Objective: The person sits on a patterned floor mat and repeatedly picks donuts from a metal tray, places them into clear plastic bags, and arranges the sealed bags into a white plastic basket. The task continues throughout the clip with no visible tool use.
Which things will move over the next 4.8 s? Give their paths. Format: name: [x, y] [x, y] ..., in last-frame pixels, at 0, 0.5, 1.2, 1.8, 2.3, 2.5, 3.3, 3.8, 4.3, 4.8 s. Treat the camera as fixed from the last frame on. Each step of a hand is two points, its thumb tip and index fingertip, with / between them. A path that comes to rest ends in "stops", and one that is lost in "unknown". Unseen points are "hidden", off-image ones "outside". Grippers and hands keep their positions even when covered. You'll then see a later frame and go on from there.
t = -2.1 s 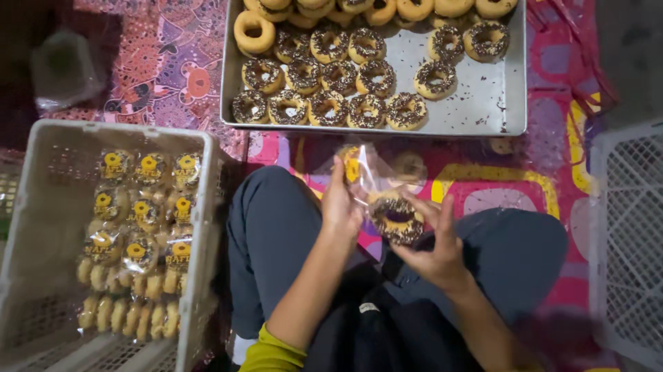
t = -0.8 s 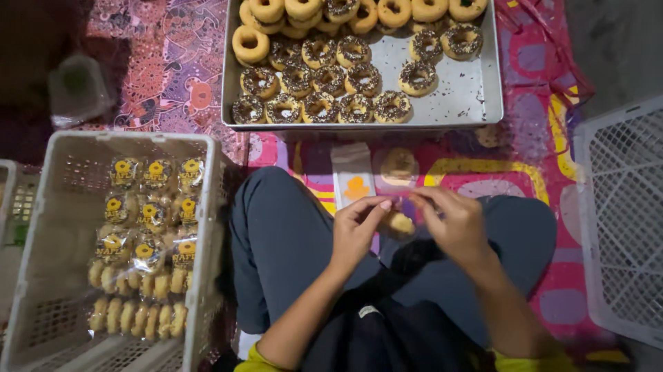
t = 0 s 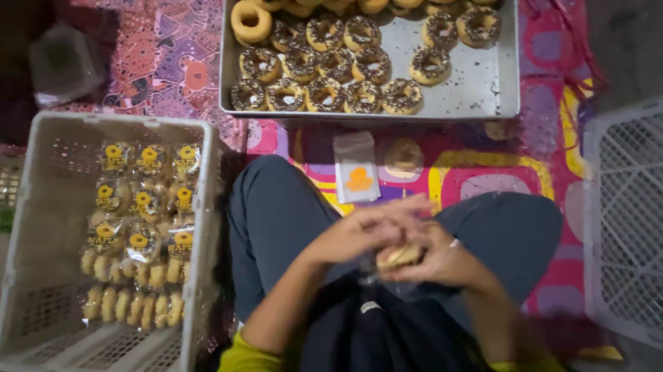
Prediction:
chocolate sprinkle donut: [399, 256] [294, 198] [397, 164] [404, 151] stops
clear printed plastic bag: [399, 256] [294, 200] [397, 164] [404, 151] stops
chocolate sprinkle donut: [430, 65] [430, 65] [430, 65] [430, 65] [430, 65] [420, 52] [374, 183] [383, 190] [412, 261] [391, 279]
clear printed plastic bag: hidden hidden hidden [356, 188] [309, 167] [307, 151] [356, 164] [381, 186] [409, 254] [392, 278]
left hand: [397, 245]/[418, 240] [280, 217]/[278, 216] [271, 186]/[267, 184] [345, 185]/[334, 168] [292, 145]/[313, 146] [289, 132]/[310, 128] [351, 163]/[348, 146] [375, 183]/[368, 169] [401, 251]/[404, 246] [400, 272]/[413, 274]
right hand: [395, 277]/[389, 255] [324, 198]/[320, 196] [408, 165]/[413, 156] [338, 167]/[340, 170] [369, 151]/[366, 126] [418, 81]/[442, 24] [384, 203]/[430, 141] [407, 197]/[403, 185] [418, 242]/[421, 231] [389, 290]/[380, 261]

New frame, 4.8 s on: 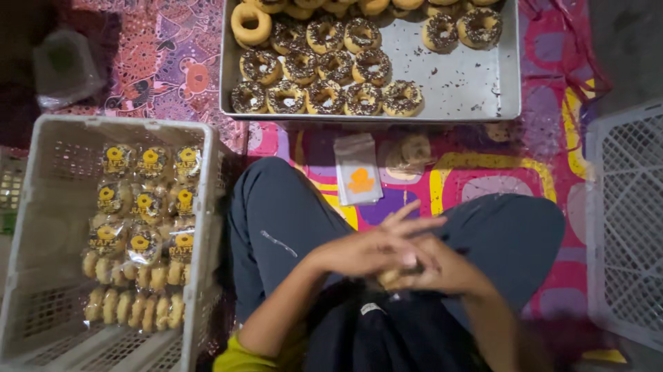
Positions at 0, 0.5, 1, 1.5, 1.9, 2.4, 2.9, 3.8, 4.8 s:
chocolate sprinkle donut: [411, 151] [411, 151] [411, 151] [417, 155] [421, 158] [368, 222] [171, 303] [140, 285] [136, 275]
clear printed plastic bag: [411, 151] [411, 151] [411, 151] [417, 155] [421, 158] [368, 222] [171, 303] [140, 285] [136, 275]
bagged donut: hidden hidden hidden hidden [422, 165] [364, 232] [164, 297] [129, 282] [97, 274]
chocolate sprinkle donut: [399, 275] [316, 204] [285, 216] [415, 157] [421, 149] [370, 207] [181, 306] [175, 276] [175, 276]
clear printed plastic bag: [399, 275] [313, 204] [282, 215] [415, 156] [422, 149] [370, 207] [181, 307] [175, 276] [175, 276]
left hand: [408, 267]/[421, 270] [290, 208]/[292, 205] [264, 230]/[266, 227] [397, 167]/[398, 161] [405, 150]/[394, 148] [360, 248]/[360, 190] [177, 295]/[152, 278] [137, 290]/[128, 286] [208, 185]/[170, 173]
right hand: [397, 286]/[387, 257] [340, 197]/[332, 197] [354, 211]/[355, 209] [423, 155]/[422, 154] [436, 145]/[424, 145] [386, 196]/[373, 204] [403, 188]/[384, 188] [396, 185]/[384, 186] [410, 162]/[399, 161]

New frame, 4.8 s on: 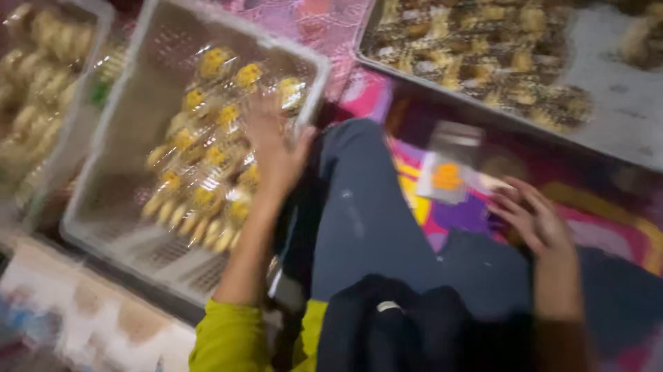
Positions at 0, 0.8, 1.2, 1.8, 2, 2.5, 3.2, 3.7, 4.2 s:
chocolate sprinkle donut: [565, 109] [565, 109] [565, 109] [540, 192] [524, 186] [538, 218] [521, 246] [488, 271] [464, 277]
clear printed plastic bag: hidden [468, 159] [429, 146] [467, 149] [484, 160] [527, 202] [527, 245] [510, 278] [469, 280]
left hand: [312, 135]/[279, 107] [446, 140]/[431, 112] [417, 127]/[440, 130] [451, 130]/[478, 125] [476, 151]/[493, 136] [522, 191]/[543, 179] [519, 220]/[523, 212] [504, 267]/[509, 263] [467, 225]/[488, 231]
right hand: [524, 191]/[508, 183] [457, 151]/[467, 128] [576, 149]/[608, 108] [545, 218]/outside [524, 221]/[655, 185] [538, 255]/outside [555, 230]/[551, 218] [570, 256]/[597, 248] [466, 261]/[468, 250]

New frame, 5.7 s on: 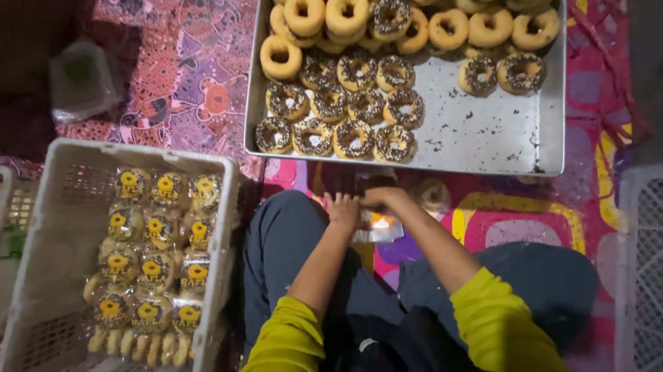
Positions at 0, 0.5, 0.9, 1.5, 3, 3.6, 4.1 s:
chocolate sprinkle donut: [403, 107] [403, 107] [414, 108] [395, 239] [403, 338] [360, 303] [311, 269]
clear printed plastic bag: [375, 217] [327, 208] [313, 200] [376, 224] [402, 331] [361, 301] [311, 269]
left hand: [369, 228]/[357, 195] [314, 193]/[333, 189] [294, 188]/[315, 177] [366, 214]/[371, 197] [405, 326]/[412, 316] [330, 280]/[345, 270] [294, 288]/[290, 285]
right hand: [367, 191]/[368, 187] [391, 207]/[384, 183] [414, 134]/[429, 70] [404, 265]/[464, 205] [482, 284]/[494, 266] [370, 260]/[359, 257] [335, 267]/[336, 265]

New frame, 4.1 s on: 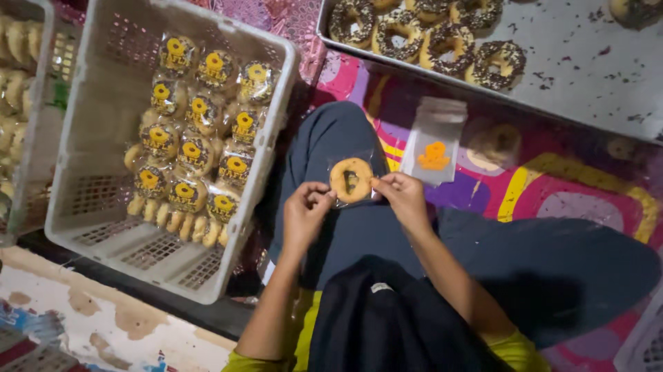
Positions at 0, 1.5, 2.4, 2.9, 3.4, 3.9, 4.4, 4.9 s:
chocolate sprinkle donut: [351, 180] hidden hidden hidden [489, 144] stops
clear printed plastic bag: [351, 180] hidden hidden hidden [489, 144] stops
chocolate sprinkle donut: [496, 64] [496, 64] [469, 151] [453, 151] [451, 250] [441, 260] [387, 178] [350, 189]
clear printed plastic bag: hidden [394, 134] [451, 138] [450, 152] [451, 249] [441, 262] [389, 179] [350, 189]
left hand: [333, 193]/[329, 190] [377, 112]/[398, 113] [457, 126]/[458, 113] [460, 152]/[453, 133] [459, 222]/[462, 211] [450, 256]/[460, 255] [367, 173]/[373, 171] [334, 197]/[327, 186]
right hand: [375, 183]/[376, 183] [475, 131]/[466, 111] [471, 185]/[557, 117] [492, 180]/[497, 161] [472, 213]/[476, 200] [454, 255]/[452, 220] [422, 162]/[413, 156] [362, 219]/[371, 190]

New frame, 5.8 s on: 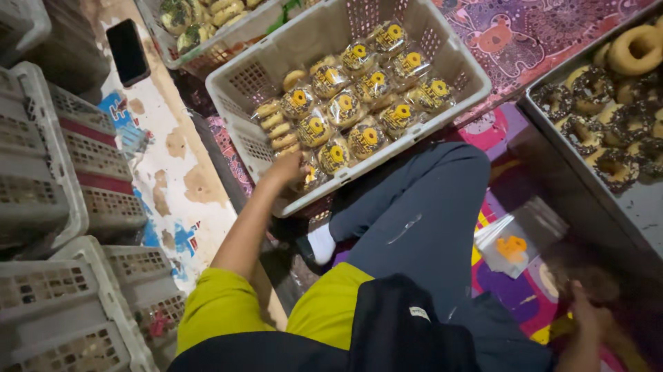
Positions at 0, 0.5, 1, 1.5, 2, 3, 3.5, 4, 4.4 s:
chocolate sprinkle donut: hidden [578, 283] [401, 247] [294, 142] [273, 126] [313, 120] stops
clear printed plastic bag: hidden [577, 283] [401, 247] [294, 142] [273, 126] [313, 120] stops
chocolate sprinkle donut: [590, 281] [585, 275] [411, 225] [291, 153] stops
clear printed plastic bag: [590, 281] [585, 275] [411, 225] [291, 153] stops
chocolate sprinkle donut: outside outside outside outside outside outside outside outside [631, 279]
clear printed plastic bag: hidden hidden hidden hidden hidden [524, 255] [574, 238] [569, 191] [615, 214]
left hand: [309, 172]/[302, 159] [381, 194]/[378, 175] [402, 228]/[415, 211] [290, 151]/[286, 130] [287, 121]/[280, 105] [519, 251]/[536, 218] [569, 217]/[557, 206] [566, 164]/[587, 172] [607, 186]/[631, 191]
right hand: [579, 278]/[595, 278] [577, 274]/[604, 276] [434, 285]/[440, 263] [461, 302]/[470, 289] [462, 298]/[471, 288] [542, 240]/[543, 244] [552, 265]/[567, 238] outside [655, 301]/outside

